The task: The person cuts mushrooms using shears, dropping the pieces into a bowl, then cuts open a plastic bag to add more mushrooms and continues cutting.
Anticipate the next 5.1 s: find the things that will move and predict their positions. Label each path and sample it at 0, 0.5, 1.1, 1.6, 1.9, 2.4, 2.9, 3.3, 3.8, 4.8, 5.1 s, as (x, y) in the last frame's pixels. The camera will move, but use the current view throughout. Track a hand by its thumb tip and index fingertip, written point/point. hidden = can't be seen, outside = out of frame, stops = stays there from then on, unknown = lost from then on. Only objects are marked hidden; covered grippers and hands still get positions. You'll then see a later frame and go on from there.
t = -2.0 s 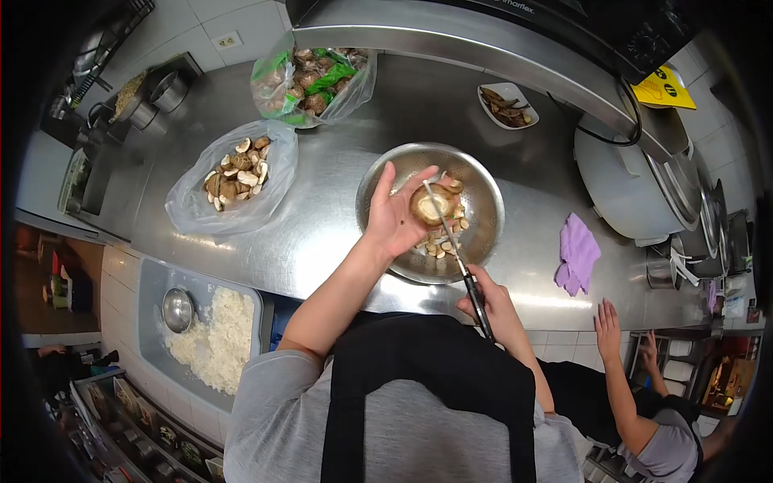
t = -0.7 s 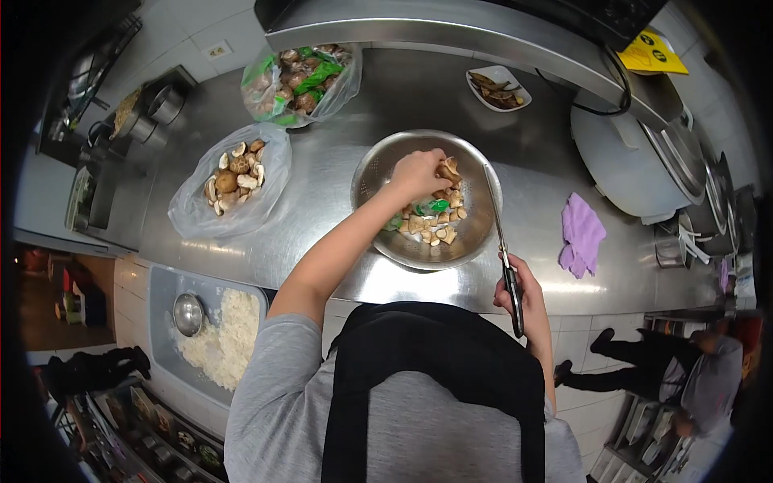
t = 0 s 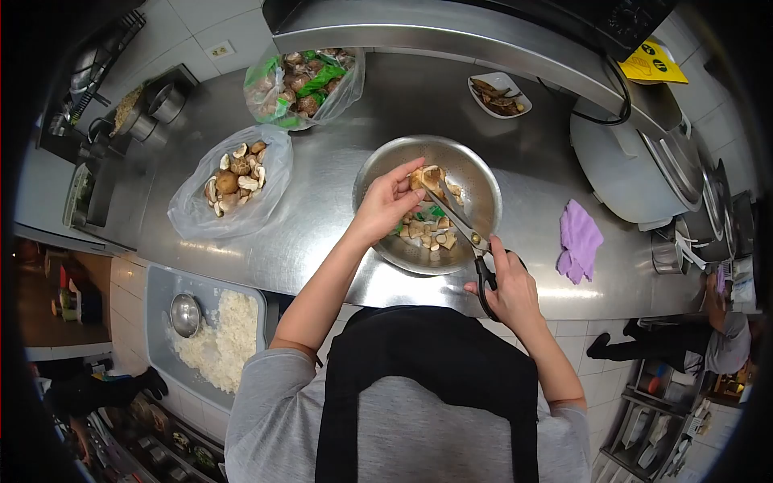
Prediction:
black-handled kitchen shears: (476, 240) (464, 238) (466, 257) (465, 253) (457, 253) (490, 252) (493, 246) (503, 271) (475, 246) (467, 258) (471, 262)
brown mushroom: (428, 181) (419, 184) (429, 168) (443, 194) (419, 199) hidden hidden hidden hidden hidden hidden
brown mushroom: hidden hidden hidden hidden hidden (431, 196) (437, 197) (459, 184) (442, 182) (439, 173) (459, 199)
left hand: (423, 195)/(424, 161) (415, 195)/(413, 171) (417, 176)/(412, 156) (429, 204)/(425, 182) (384, 159)/(428, 168) (234, 160)/(213, 152) (436, 208)/(423, 186) (449, 203)/(454, 169) (434, 184)/(433, 167) (424, 181)/(422, 161) (437, 202)/(440, 185)
right hand: (468, 284)/(497, 236) (468, 272)/(482, 242) (465, 295)/(467, 263) (460, 290)/(464, 259) (454, 288)/(459, 267) (494, 287)/(485, 266) (491, 278)/(486, 257) (487, 311)/(510, 276) (462, 287)/(496, 248) (468, 299)/(470, 265) (467, 297)/(472, 264)

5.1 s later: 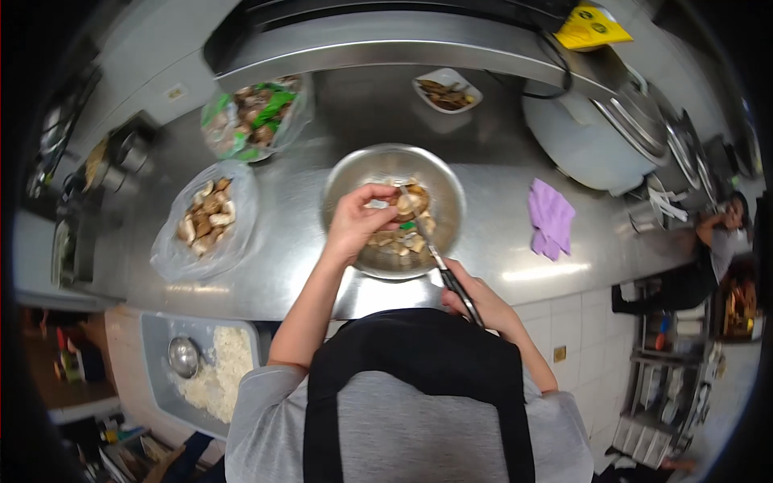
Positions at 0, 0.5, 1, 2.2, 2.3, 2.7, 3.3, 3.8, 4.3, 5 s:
black-handled kitchen shears: (438, 260) (444, 261) (440, 263) (423, 256) (423, 252) (419, 259) (416, 265) (438, 242) (470, 226) (464, 244)
brown mushroom: (411, 202) (432, 207) (424, 206) (384, 216) (384, 216) (376, 219) (358, 223) (180, 224) hidden hidden
left hand: (394, 208)/(395, 191) (403, 212)/(404, 198) (359, 175)/(404, 176) (356, 195)/(378, 189) (356, 196)/(379, 189) (349, 200)/(370, 193) (333, 199)/(355, 197) (171, 220)/(173, 204) (200, 185)/(182, 170) (243, 217)/(232, 198)
right hand: (440, 294)/(441, 261) (442, 297)/(445, 266) (439, 299)/(442, 269) (426, 292)/(430, 266) (425, 294)/(429, 266) (421, 296)/(424, 261) (413, 299)/(418, 263) (435, 279)/(444, 251) (459, 262)/(476, 233) (453, 276)/(473, 248)

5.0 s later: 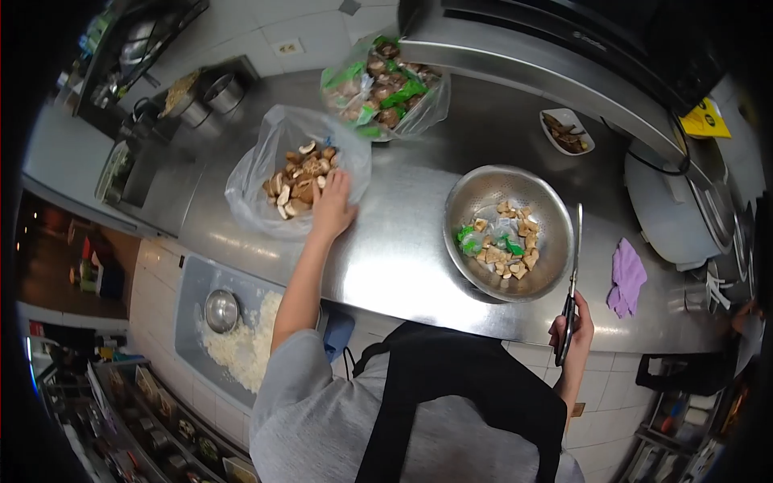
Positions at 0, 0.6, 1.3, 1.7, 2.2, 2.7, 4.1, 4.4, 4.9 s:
black-handled kitchen shears: (572, 284) (579, 303) (578, 302) (594, 299) (546, 297) (569, 295) (597, 298) stops
green and clear mushroom packet: hidden hidden (395, 97) (429, 122) (523, 184) (532, 206) (568, 326) (600, 424) (584, 397)
left hand: (350, 193)/(345, 169) (352, 87)/(333, 47) (395, 75)/(390, 56) (372, 101)/(403, 95) (492, 158)/(522, 137) (508, 189)/(537, 162) (549, 334)/(569, 270) (594, 429)/(617, 391) (544, 353)/(573, 326)
right hand: (559, 311)/(575, 289) (559, 325)/(591, 311) (559, 323)/(594, 310) (569, 316)/(591, 309) (557, 344)/(514, 305) (570, 330)/(540, 289) unknown

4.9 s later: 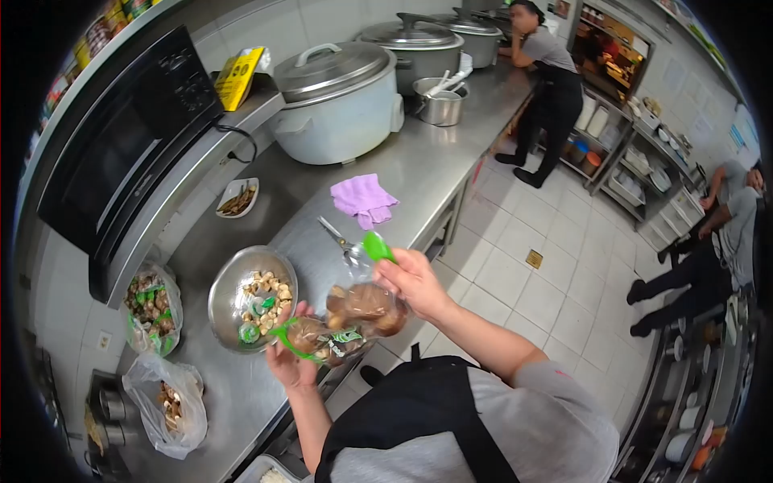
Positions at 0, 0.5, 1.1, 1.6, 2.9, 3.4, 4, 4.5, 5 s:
black-handled kitchen shears: (347, 246) (347, 246) (347, 246) (342, 243) (353, 251) (353, 239) (332, 237) (345, 229) (345, 220)
green and clear mushroom packet: (345, 321) (314, 342) (291, 308) (293, 289) (318, 200) (340, 202) (334, 226) (344, 237) (335, 222)
left hand: (265, 348)/(285, 306) (309, 329)/(302, 314) (288, 325)/(278, 304) (274, 273)/(275, 273) (307, 179)/(309, 174) (324, 186)/(328, 177) (310, 205)/(301, 187) (337, 219)/(339, 229) (336, 218)/(342, 224)
right hand: (377, 261)/(373, 272) (283, 329)/(290, 309) (264, 309)/(270, 299) (352, 279)/(351, 262) (368, 259)/(339, 274) (377, 245)/(342, 259) (353, 240)/(321, 261) (368, 232)/(347, 257) (374, 218)/(337, 245)

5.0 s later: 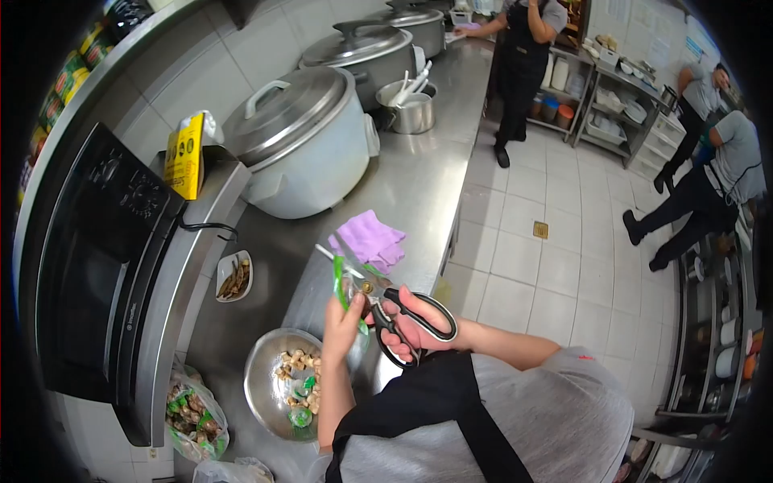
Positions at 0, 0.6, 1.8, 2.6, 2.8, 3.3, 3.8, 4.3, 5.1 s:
black-handled kitchen shears: (367, 289) (354, 295) (330, 311) (351, 293) (353, 300) (345, 303) (351, 323) (449, 229) (338, 319)
green and clear mushroom packet: (358, 296) (354, 314) (337, 320) (359, 320) (360, 324) (359, 335) (365, 351) (432, 383) (335, 355)
left hand: (358, 292)/(365, 293) (347, 299)/(349, 300) (335, 313)/(335, 294) (355, 304)/(357, 308) (358, 310)/(362, 319) (356, 322)/(358, 330) (365, 338)/(368, 345) (431, 388)/(435, 389) (287, 357)/(287, 324)
right hand: (404, 286)/(371, 324) (394, 278)/(379, 307) (369, 316)/(353, 331) (402, 281)/(383, 317) (404, 288)/(385, 323) (389, 297)/(375, 326) (401, 296)/(391, 337) (475, 224)/(460, 245) (319, 277)/(321, 267)

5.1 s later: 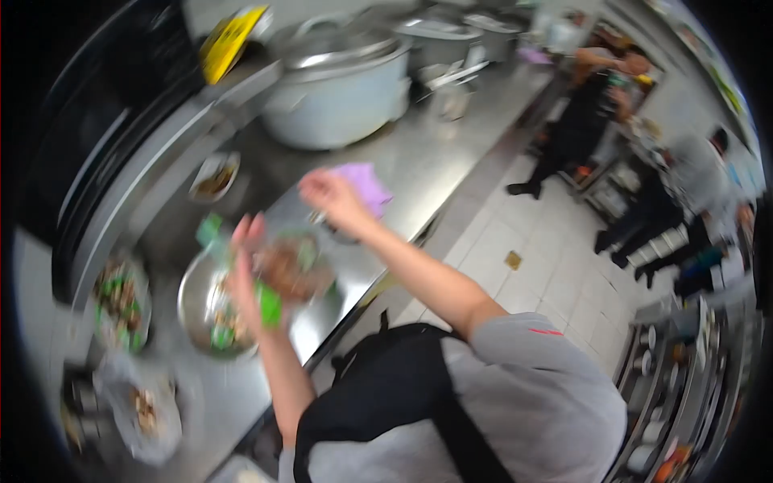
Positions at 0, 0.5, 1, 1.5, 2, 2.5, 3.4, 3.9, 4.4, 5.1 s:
green and clear mushroom packet: (285, 270) (294, 254) (297, 262) (294, 264) (331, 231) (387, 239) (321, 261) (307, 239) (155, 240) (189, 278)
left hand: (238, 252)/(251, 222) (270, 227)/(275, 213) (293, 235)/(292, 231) (281, 232)/(285, 235) (305, 218)/(314, 210) (361, 224)/(365, 218) (301, 248)/(302, 267) (267, 262)/(274, 279) (187, 278)/(223, 262) (157, 263)/(154, 251)
right hand: (300, 194)/(305, 188) (302, 224)/(301, 220) (295, 228)/(301, 223) (279, 211)/(289, 215) (339, 149)/(332, 164) (403, 154)/(395, 167) (310, 166)/(313, 183) (332, 114)/(324, 134) (103, 127)/(113, 157) (180, 227)/(182, 229)

